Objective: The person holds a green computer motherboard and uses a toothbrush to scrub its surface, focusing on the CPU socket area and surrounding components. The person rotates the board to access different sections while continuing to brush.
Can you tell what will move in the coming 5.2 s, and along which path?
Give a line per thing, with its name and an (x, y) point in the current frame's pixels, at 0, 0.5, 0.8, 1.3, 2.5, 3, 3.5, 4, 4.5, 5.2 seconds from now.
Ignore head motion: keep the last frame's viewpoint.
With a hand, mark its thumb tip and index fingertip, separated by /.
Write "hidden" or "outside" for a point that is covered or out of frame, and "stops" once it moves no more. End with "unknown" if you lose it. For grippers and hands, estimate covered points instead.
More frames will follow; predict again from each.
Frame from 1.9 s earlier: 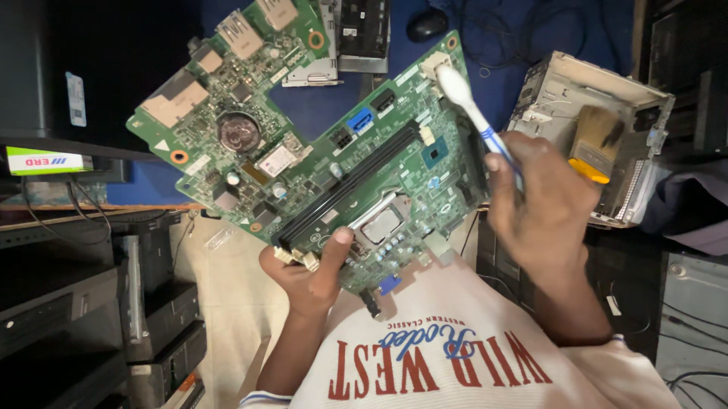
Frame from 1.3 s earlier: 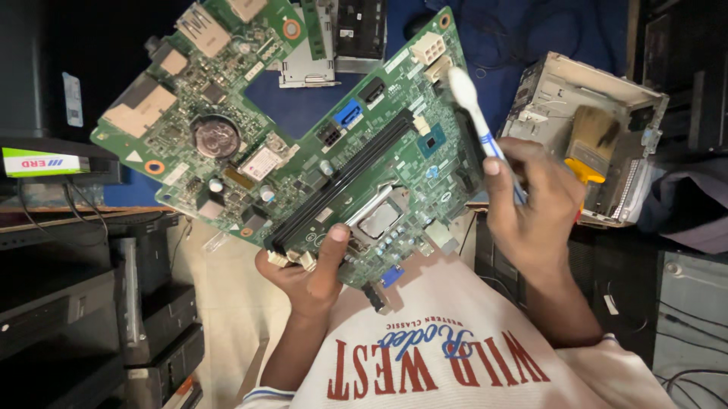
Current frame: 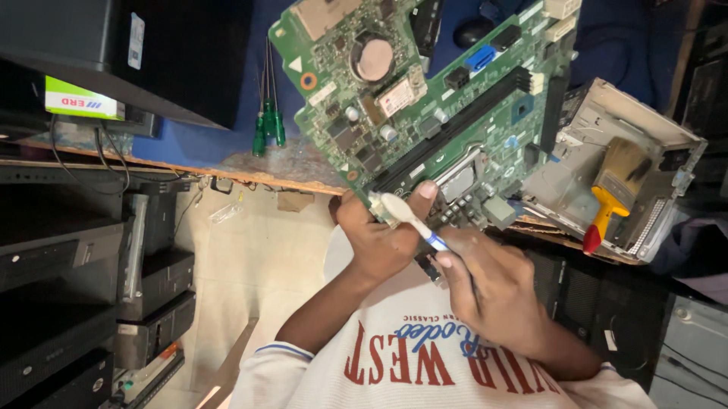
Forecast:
green computer motherboard: (438, 119) (444, 109) (448, 134) (466, 139) (448, 136) (434, 126) (456, 140) (444, 126) (457, 122) (443, 65)
white and blue toothbrush: (435, 240) (442, 237) (653, 111) (690, 98) (543, 166) (608, 177) (608, 134) (543, 119) (506, 156) (511, 260)
left hand: (429, 184)/(420, 176) (439, 177)/(428, 170) (434, 197)/(424, 178) (452, 203)/(440, 183) (445, 201)/(438, 189) (431, 197)/(424, 185) (448, 203)/(442, 189) (437, 182)/(433, 167) (446, 183)/(439, 169) (408, 118)/(400, 104)
right hand: (447, 250)/(440, 238) (454, 249)/(452, 238) (556, 130)/(567, 129) (566, 111)/(619, 100) (542, 178)/(542, 175) (596, 178)/(601, 175) (533, 120)/(553, 115) (548, 147)/(534, 123) (514, 160)/(503, 160) (522, 280)/(524, 268)

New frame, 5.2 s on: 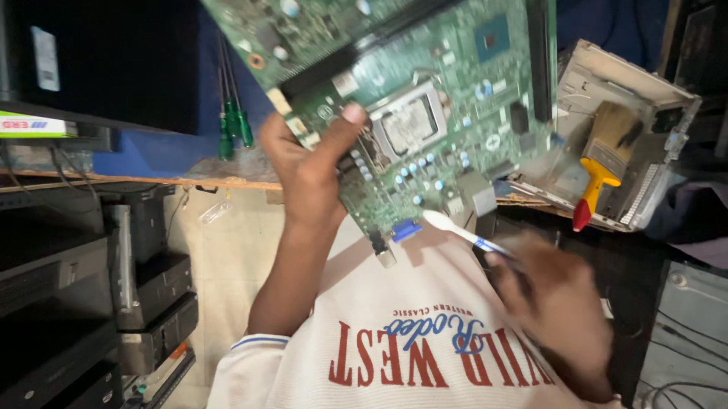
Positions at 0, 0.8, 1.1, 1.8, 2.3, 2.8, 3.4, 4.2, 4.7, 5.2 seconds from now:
green computer motherboard: (381, 51) (324, 37) (319, 40) (325, 45) (314, 48) (318, 43) (316, 33) (329, 26) (331, 25) (324, 30)
white and blue toothbrush: (483, 244) (467, 194) (462, 205) (480, 185) (477, 179) (475, 168) (474, 201) (451, 193) (457, 218) (448, 224)
left hand: (353, 112)/(343, 97) (320, 79)/(306, 68) (310, 80)/(289, 59) (332, 105)/(310, 90) (315, 108)/(265, 94) (314, 104)/(263, 94) (306, 100)/(267, 92) (308, 103)/(281, 91) (312, 98)/(280, 90) (318, 102)/(292, 93)
right hand: (495, 263)/(497, 251) (476, 213)/(479, 198) (468, 217)/(473, 195) (487, 206)/(493, 193) (484, 201)/(489, 188) (482, 191)/(485, 180) (480, 208)/(477, 199) (453, 212)/(467, 208) (459, 229)/(457, 234) (447, 241)/(451, 236)

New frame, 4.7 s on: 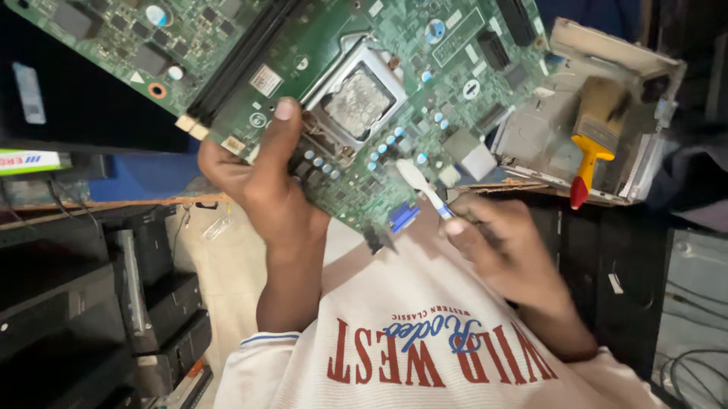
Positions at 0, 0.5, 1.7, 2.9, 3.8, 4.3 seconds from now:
green computer motherboard: (290, 34) (283, 40) (234, 42) (216, 53) (209, 97) (260, 69)
white and blue toothbrush: (444, 211) (434, 218) (421, 200) (446, 196) (530, 153) (481, 111)
left hand: (279, 108)/(250, 103) (286, 111)/(260, 104) (242, 101)/(217, 101) (249, 143)/(204, 149) (283, 206)/(258, 205) (274, 179)/(173, 182)
right hand: (446, 223)/(445, 227) (435, 235)/(439, 231) (422, 217)/(428, 213) (451, 210)/(456, 209) (544, 153)/(541, 157) (511, 114)/(525, 99)

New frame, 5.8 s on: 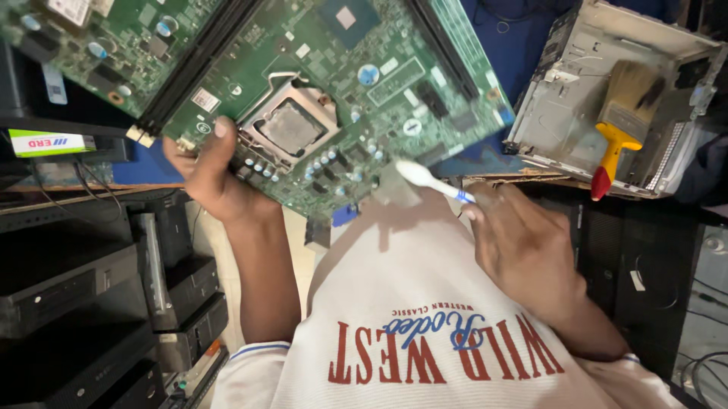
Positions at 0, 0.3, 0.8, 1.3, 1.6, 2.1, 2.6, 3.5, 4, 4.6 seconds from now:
green computer motherboard: (250, 34) (251, 33) (270, 38) (237, 29) (233, 26) (228, 27) (260, 31) (275, 28) (266, 25) (283, 20)
white and blue toothbrush: (463, 197) (487, 206) (460, 198) (454, 201) (440, 207) (438, 190) (434, 178) (424, 203) (434, 214) (421, 194)
left hand: (224, 125)/(188, 90) (218, 132)/(176, 102) (232, 137)/(197, 113) (200, 123)/(168, 99) (214, 109)/(174, 92) (225, 95)/(189, 93) (247, 91)/(222, 86) (257, 73)/(237, 62) (250, 55)/(239, 50) (273, 37)/(260, 27)
right hand: (473, 212)/(474, 196) (496, 218)/(484, 224) (463, 208)/(462, 198) (465, 213)/(464, 198) (456, 218)/(459, 208) (444, 195)/(448, 191) (443, 190)/(442, 186) (433, 217)/(428, 216) (428, 225)/(424, 220) (420, 196)/(422, 191)

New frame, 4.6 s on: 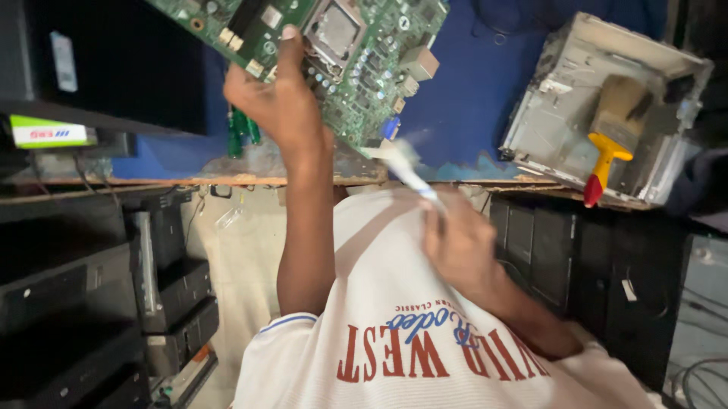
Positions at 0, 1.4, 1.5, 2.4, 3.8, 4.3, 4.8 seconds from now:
green computer motherboard: (301, 16) (319, 16) (296, 15) (397, 75) (328, 74) (325, 59) (314, 60)
white and blue toothbrush: (428, 193) (417, 179) (452, 175) (571, 75) (537, 155) (552, 154) (558, 150)
left hand: (291, 32)/(279, 21) (300, 21)/(290, 16) (294, 28)/(283, 21) (404, 170)/(400, 121) (372, 135)/(363, 98) (372, 128)/(372, 102) (363, 135)/(363, 118)
right hand: (427, 195)/(429, 191) (428, 191)/(433, 188) (452, 169)/(455, 168) (522, 101)/(519, 83) (523, 167)/(536, 141) (537, 162)/(543, 133) (548, 148)/(572, 134)

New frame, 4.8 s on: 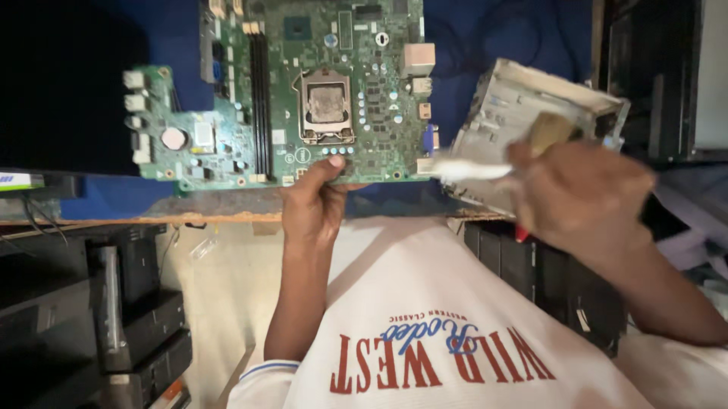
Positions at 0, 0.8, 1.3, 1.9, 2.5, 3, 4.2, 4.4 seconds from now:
green computer motherboard: (284, 97) (244, 156) (254, 153) (248, 150) (248, 180) (229, 204) (207, 220) (208, 221)
white and blue toothbrush: (506, 172) (476, 191) (457, 164) (431, 177) (437, 201) (417, 212) (398, 205) (402, 217)
left hand: (333, 163)/(333, 148) (332, 215)/(298, 180) (332, 220)/(300, 183) (336, 218)/(297, 177) (362, 220)/(350, 198) (359, 228)/(354, 205) (358, 232)/(352, 207) (354, 221)/(343, 203)
right hand: (498, 171)/(517, 157) (487, 199)/(483, 190) (451, 179)/(450, 167) (442, 184)/(449, 174) (444, 222)/(459, 217) (420, 224)/(427, 215) (398, 221)/(406, 211) (398, 226)/(405, 225)

